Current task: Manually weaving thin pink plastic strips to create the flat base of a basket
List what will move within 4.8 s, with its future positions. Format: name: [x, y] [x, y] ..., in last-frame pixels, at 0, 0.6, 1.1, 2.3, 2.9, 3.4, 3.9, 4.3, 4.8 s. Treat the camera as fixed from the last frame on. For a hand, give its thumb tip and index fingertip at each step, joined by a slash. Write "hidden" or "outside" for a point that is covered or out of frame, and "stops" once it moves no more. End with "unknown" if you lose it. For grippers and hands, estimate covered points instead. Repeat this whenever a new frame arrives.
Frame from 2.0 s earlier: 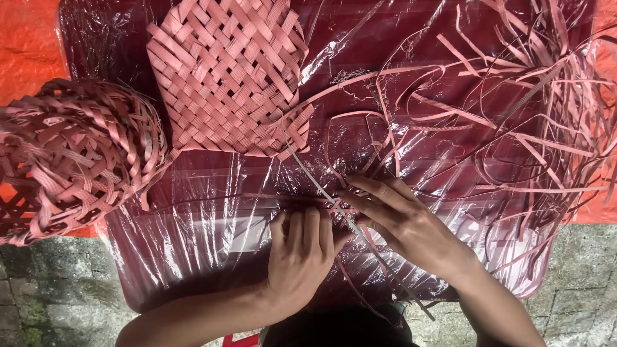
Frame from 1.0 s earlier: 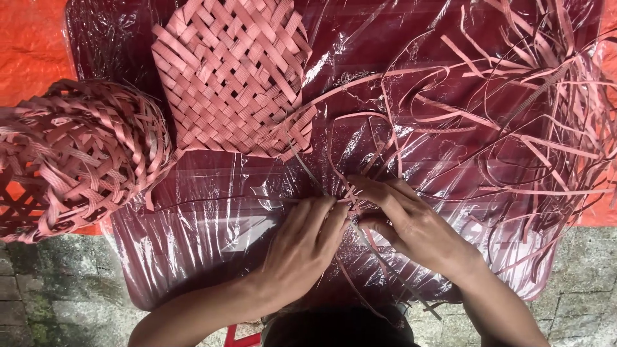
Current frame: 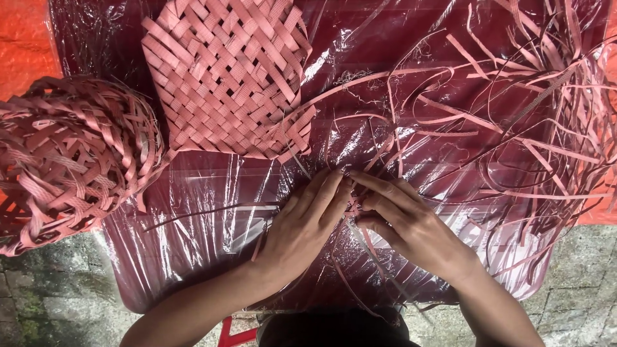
left hand: [315, 225]/[345, 186] [326, 219]/[342, 194] [314, 223]/[341, 188] [316, 233]/[335, 205] [325, 222]/[338, 211] [325, 220]/[336, 212] [325, 222]/[337, 206] [324, 224]/[335, 207] [319, 223]/[336, 200]
right hand: [357, 225]/[357, 213] [357, 225]/[348, 206] [360, 229]/[363, 200] [365, 224]/[361, 211] [364, 218]/[359, 210] [358, 224]/[364, 209] [351, 217]/[361, 205] [349, 215]/[361, 201] [351, 214]/[361, 199]

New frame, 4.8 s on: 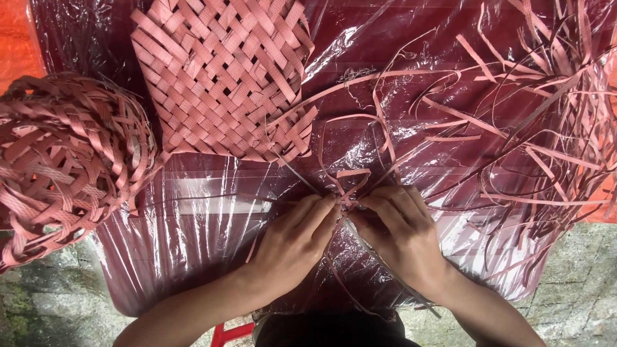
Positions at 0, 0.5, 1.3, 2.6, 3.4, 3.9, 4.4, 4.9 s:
left hand: [318, 227]/[336, 204] [316, 224]/[335, 206] [325, 228]/[334, 201] [321, 222]/[338, 208] [346, 229]/[337, 206] [338, 222]/[338, 210] [335, 222]/[339, 210] [347, 226]/[325, 227]
right hand: [351, 220]/[361, 205] [350, 217]/[363, 204] [350, 221]/[356, 202] [354, 221]/[357, 209] [361, 213]/[356, 203] [358, 210]/[353, 203] [365, 206]/[355, 209] [368, 203]/[348, 199]

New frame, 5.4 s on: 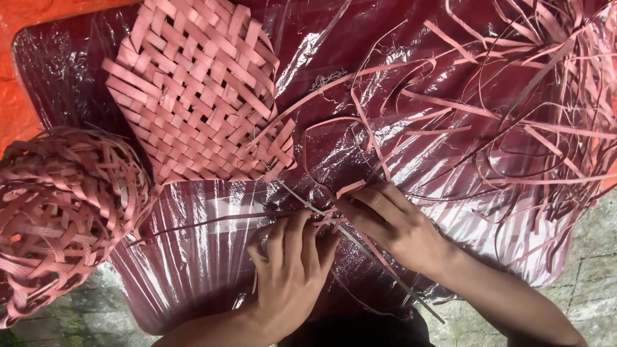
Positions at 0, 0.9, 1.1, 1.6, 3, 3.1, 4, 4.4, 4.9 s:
left hand: [340, 237]/[310, 226] [337, 239]/[312, 232] [336, 243]/[310, 232] [332, 244]/[312, 232] [334, 239]/[322, 244] stops
right hand: [363, 205]/[338, 209] [357, 217]/[334, 211] [353, 215]/[331, 213] [356, 211]/[332, 214] [355, 212]/[333, 213] [360, 209]/[333, 210] [353, 213]/[336, 205] stops

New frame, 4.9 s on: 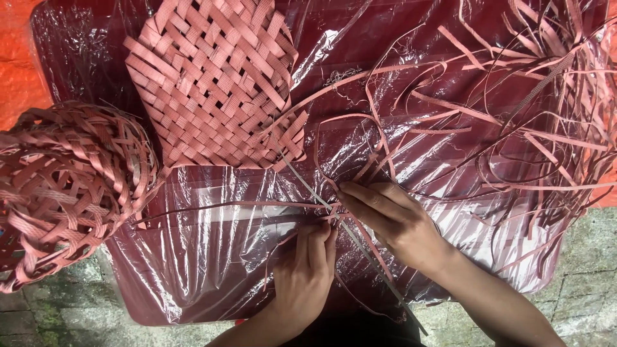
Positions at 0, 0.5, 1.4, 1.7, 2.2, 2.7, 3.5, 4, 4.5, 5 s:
left hand: [334, 231]/[327, 237] [309, 256]/[338, 222] [282, 219]/[337, 189] [296, 216]/[340, 183] [293, 219]/[332, 194] [295, 219]/[335, 195] [301, 235]/[327, 197] [297, 227]/[329, 198] [297, 221]/[324, 194] [298, 229]/[325, 197]
right hand: [356, 211]/[343, 199] [371, 208]/[346, 201] [339, 240]/[352, 211] [338, 238]/[350, 215] [338, 240]/[350, 215] [337, 239]/[349, 216] [336, 237]/[351, 217] [336, 234]/[347, 228] [337, 232]/[339, 226] [338, 231]/[346, 222]

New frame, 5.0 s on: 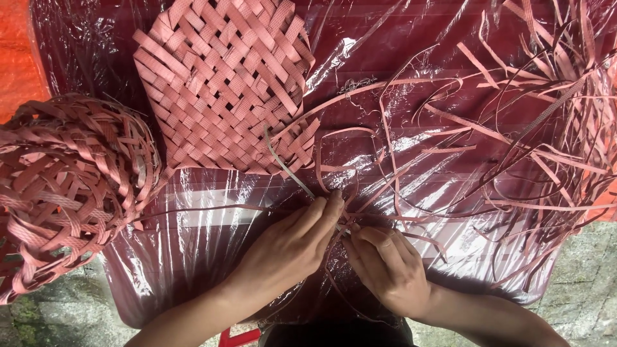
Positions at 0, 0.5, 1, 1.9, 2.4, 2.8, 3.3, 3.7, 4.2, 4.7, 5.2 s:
left hand: [304, 237]/[335, 207] [311, 220]/[334, 204] [319, 209]/[342, 202] [312, 225]/[341, 210] [348, 246]/[323, 236] [345, 240]/[322, 230] [342, 237]/[325, 233] [344, 239]/[326, 234] [342, 243]/[331, 228] [339, 242]/[331, 226] [343, 237]/[334, 227]
right hand: [346, 241]/[355, 233] [346, 242]/[356, 232] [348, 237]/[358, 231] [345, 248]/[351, 229] [359, 223]/[339, 207] [353, 226]/[341, 204] [357, 225]/[343, 205] [351, 226]/[345, 204] [406, 228]/[345, 213] [365, 215]/[351, 207] [371, 219]/[350, 210]

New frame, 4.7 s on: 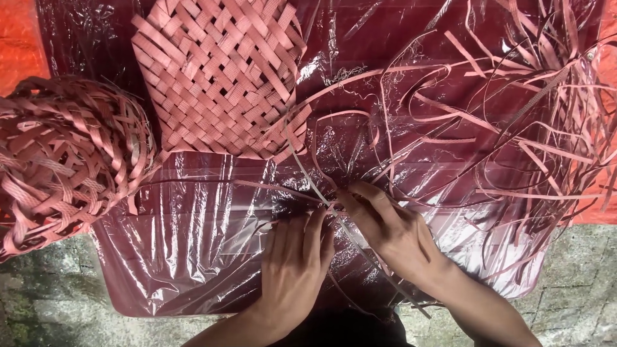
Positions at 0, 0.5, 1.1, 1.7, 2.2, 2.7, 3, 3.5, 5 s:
left hand: [331, 229]/[322, 211] [334, 223]/[326, 212] [330, 219]/[325, 218] [316, 219]/[324, 212] [324, 226]/[324, 220] [299, 230]/[335, 202] [301, 213]/[340, 190] [299, 211]/[338, 188] [290, 216]/[332, 199]
right hand: [356, 200]/[341, 192] [363, 206]/[341, 195] [357, 201]/[338, 195] [352, 197]/[335, 193] [353, 206]/[338, 198] [337, 242]/[357, 226] [335, 227]/[351, 215] [340, 226]/[345, 214] [338, 240]/[356, 217]

